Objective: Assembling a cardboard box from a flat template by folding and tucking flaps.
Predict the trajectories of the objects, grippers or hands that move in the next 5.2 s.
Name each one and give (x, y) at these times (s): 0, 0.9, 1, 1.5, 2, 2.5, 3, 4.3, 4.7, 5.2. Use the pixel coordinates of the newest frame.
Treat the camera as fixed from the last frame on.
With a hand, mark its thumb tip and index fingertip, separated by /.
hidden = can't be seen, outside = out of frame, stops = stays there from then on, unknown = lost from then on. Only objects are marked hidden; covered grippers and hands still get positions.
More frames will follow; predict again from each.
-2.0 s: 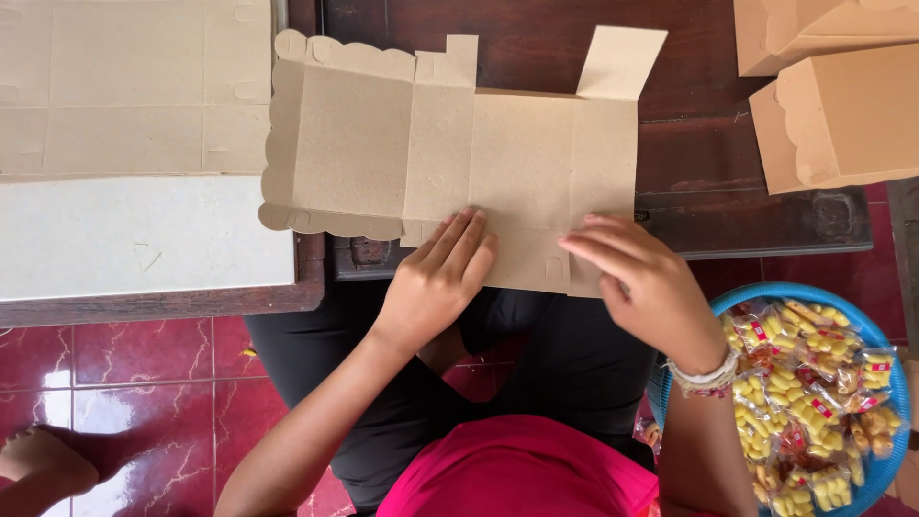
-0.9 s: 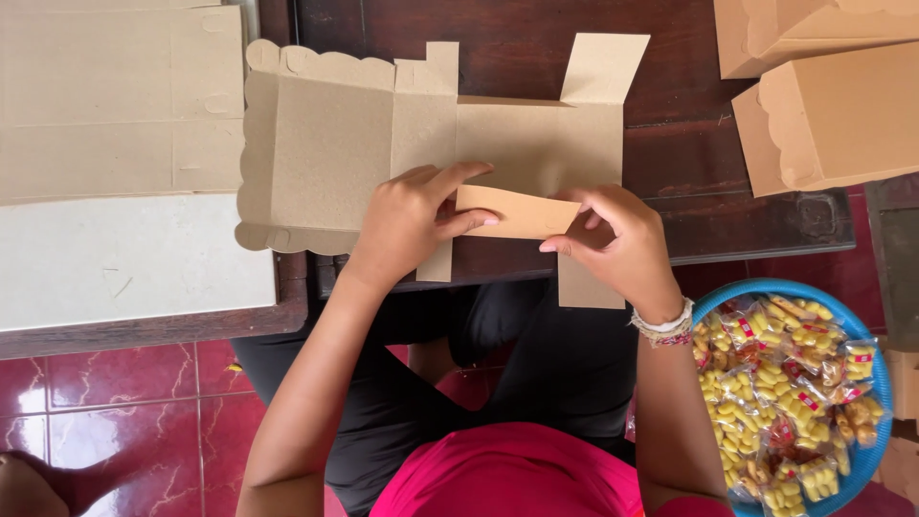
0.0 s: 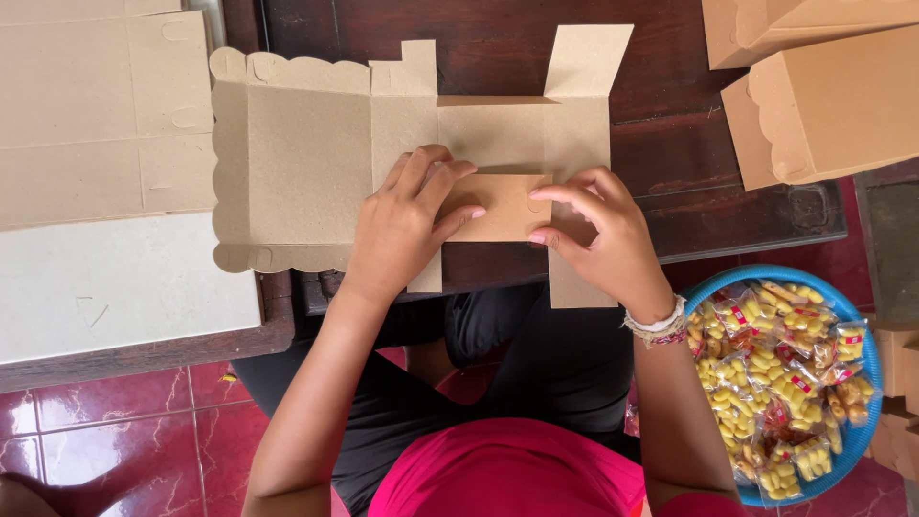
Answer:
left hand: (476, 211)/(471, 173) (475, 207)/(472, 198) (475, 207)/(472, 197) (475, 206)/(472, 197) (477, 204)/(473, 196) (474, 203)/(471, 198) (469, 199)/(469, 196) (445, 190)/(467, 192) stops
right hand: (530, 230)/(533, 195) (541, 215)/(529, 196) (531, 224)/(527, 192) (527, 222)/(518, 159) (513, 236)/(518, 165) (505, 230)/(513, 165) (494, 232)/(498, 167) (460, 232)/(463, 167) (449, 240)/(460, 165) (452, 245)/(461, 169)

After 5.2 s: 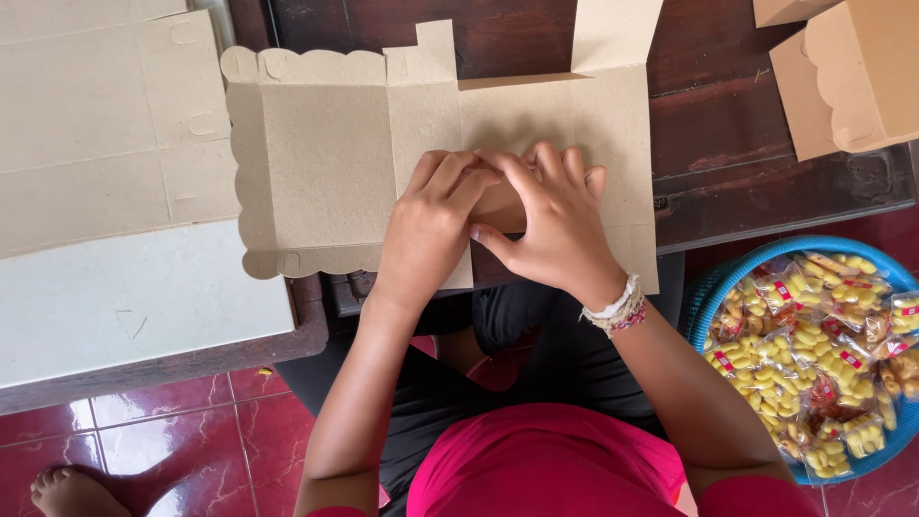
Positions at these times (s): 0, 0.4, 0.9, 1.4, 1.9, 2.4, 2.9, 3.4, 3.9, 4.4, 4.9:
left hand: (467, 187)/(492, 183) (465, 185)/(493, 187) (463, 185)/(493, 186) (478, 185)/(495, 183) (495, 192)/(495, 185) (493, 190)/(493, 187) (489, 185)/(489, 185) (491, 185)/(491, 185) (492, 186)/(494, 186) (486, 184)/(491, 186) (482, 184)/(489, 184)
right hand: (480, 238)/(486, 159) (478, 238)/(489, 163) (478, 234)/(489, 166) (480, 238)/(503, 153) (505, 241)/(528, 133) (536, 237)/(573, 116) (556, 232)/(592, 121) (561, 225)/(583, 140) (562, 218)/(578, 150) (586, 225)/(596, 165) (637, 263)/(632, 237)

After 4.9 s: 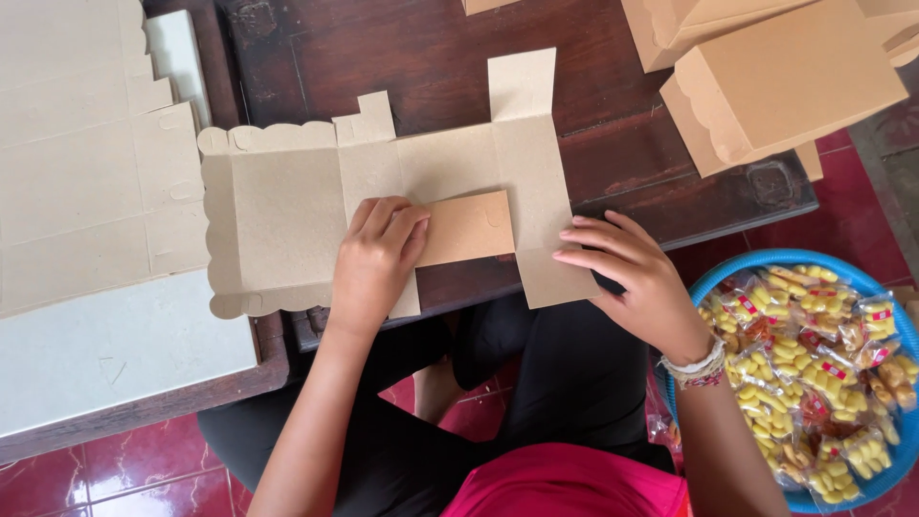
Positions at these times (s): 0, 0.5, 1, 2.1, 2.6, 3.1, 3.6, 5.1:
left hand: (419, 220)/(424, 220) (421, 218)/(426, 217) (451, 237)/(434, 214) (513, 269)/(514, 243) (523, 246)/(529, 242) (522, 242)/(526, 218) (526, 241)/(529, 213) (493, 230)/(513, 194)
right hand: (565, 280)/(553, 255) (567, 231)/(585, 212) (565, 228)/(593, 188) (549, 232)/(566, 226) (544, 228)/(567, 219) (552, 231)/(577, 213) (557, 231)/(576, 201) (495, 240)/(504, 185)

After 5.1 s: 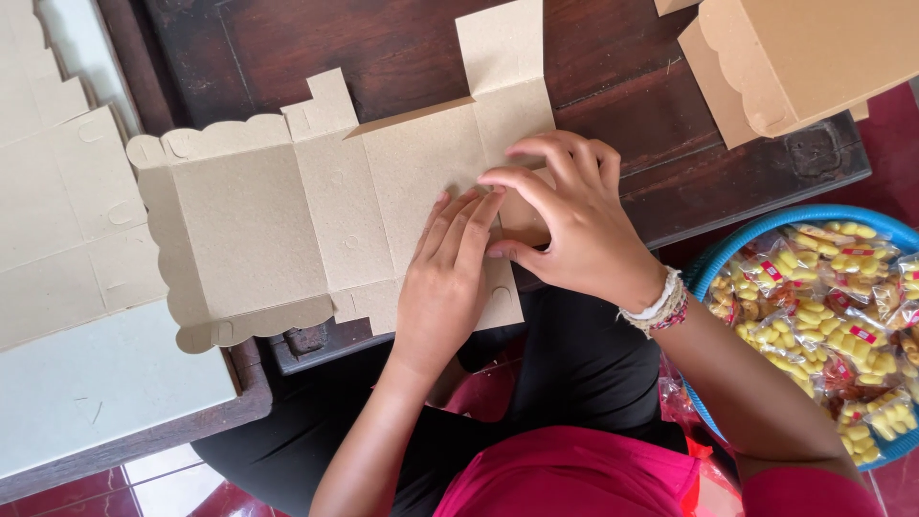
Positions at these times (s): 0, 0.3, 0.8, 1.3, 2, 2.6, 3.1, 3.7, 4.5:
brown cardboard box template with scalloped lid: (370, 205) (373, 206) (371, 206) (367, 210) (369, 210) (365, 203) (360, 199) (360, 223) (318, 216)
left hand: (476, 236)/(495, 196) (468, 239)/(504, 201) (461, 242)/(501, 201) (463, 243)/(499, 202) (469, 344)/(453, 283) (418, 333)/(407, 276) (413, 329)/(400, 277) (421, 293)/(426, 293) (434, 248)/(439, 247)
right hand: (478, 249)/(485, 183) (503, 249)/(537, 152) (533, 243)/(572, 139) (548, 238)/(585, 140) (552, 228)/(583, 197) (564, 213)/(584, 207) (564, 211)/(579, 203) (550, 225)/(550, 226) (487, 232)/(472, 222)

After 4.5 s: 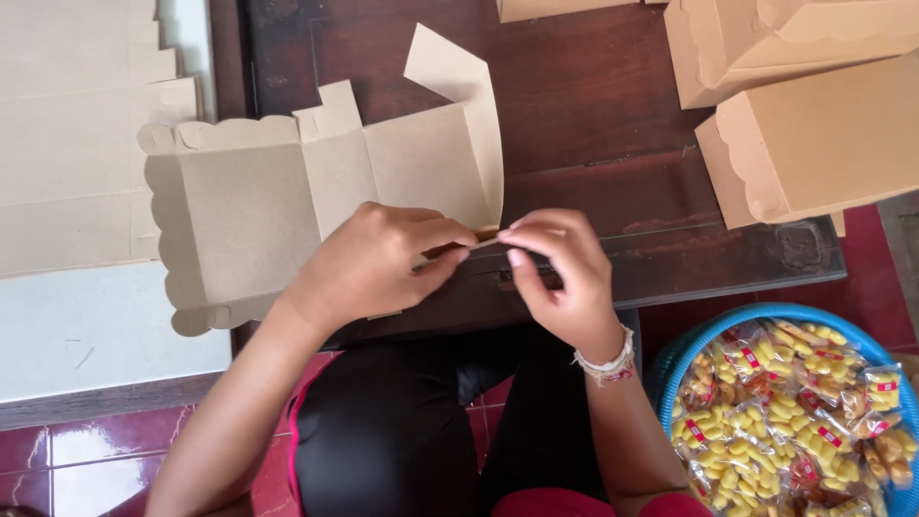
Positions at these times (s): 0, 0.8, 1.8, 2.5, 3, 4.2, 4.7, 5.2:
brown cardboard box template with scalloped lid: (369, 198) (355, 188) (363, 189) (361, 187) (363, 191) (388, 197) (390, 147) (402, 151)
left hand: (464, 249)/(468, 249) (453, 227)/(487, 226) (459, 241)/(490, 231) (463, 242)/(480, 242) (464, 243)/(491, 242) (390, 296)/(399, 336) (298, 247)/(319, 219) (376, 304)/(365, 314)
right hand: (514, 244)/(504, 231) (491, 245)/(491, 271) (487, 253)/(489, 277) (485, 244)/(488, 271) (486, 238)/(486, 262) (568, 233)/(585, 170) (529, 247)/(499, 239) (410, 253)/(411, 257)

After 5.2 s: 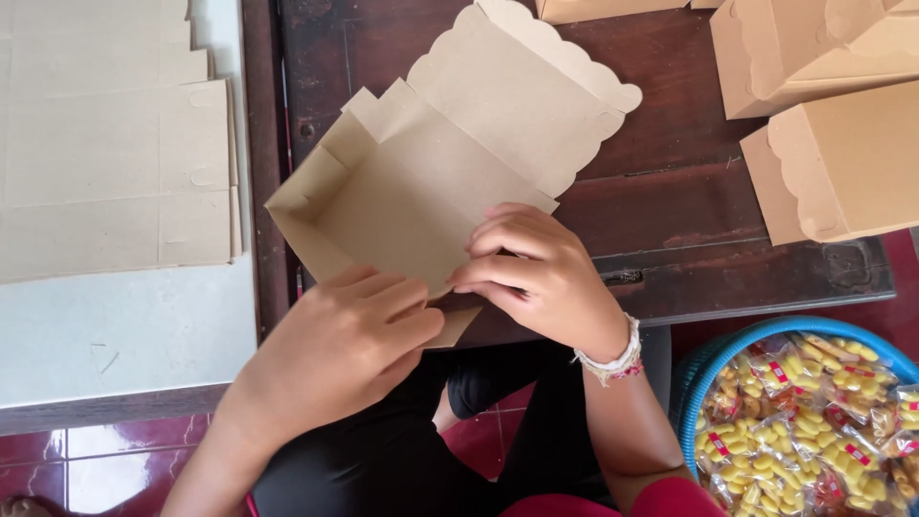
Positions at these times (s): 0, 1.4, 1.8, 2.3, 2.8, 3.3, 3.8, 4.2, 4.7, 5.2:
left hand: (419, 328)/(410, 340) (406, 272)/(417, 254) (395, 284)/(420, 276) (398, 298)/(424, 284) (393, 300)/(418, 290) (394, 303)/(414, 295) (395, 301)/(417, 294) (395, 300)/(417, 297) (396, 303)/(416, 292) (394, 300)/(419, 287)
right hand: (455, 276)/(457, 282) (445, 305)/(466, 316) (440, 307)/(455, 319) (430, 313)/(437, 335) (427, 317)/(444, 339) (426, 314)/(443, 338) (423, 311)/(439, 325) (422, 313)/(442, 325) (423, 313)/(442, 324) (418, 312)/(429, 327)

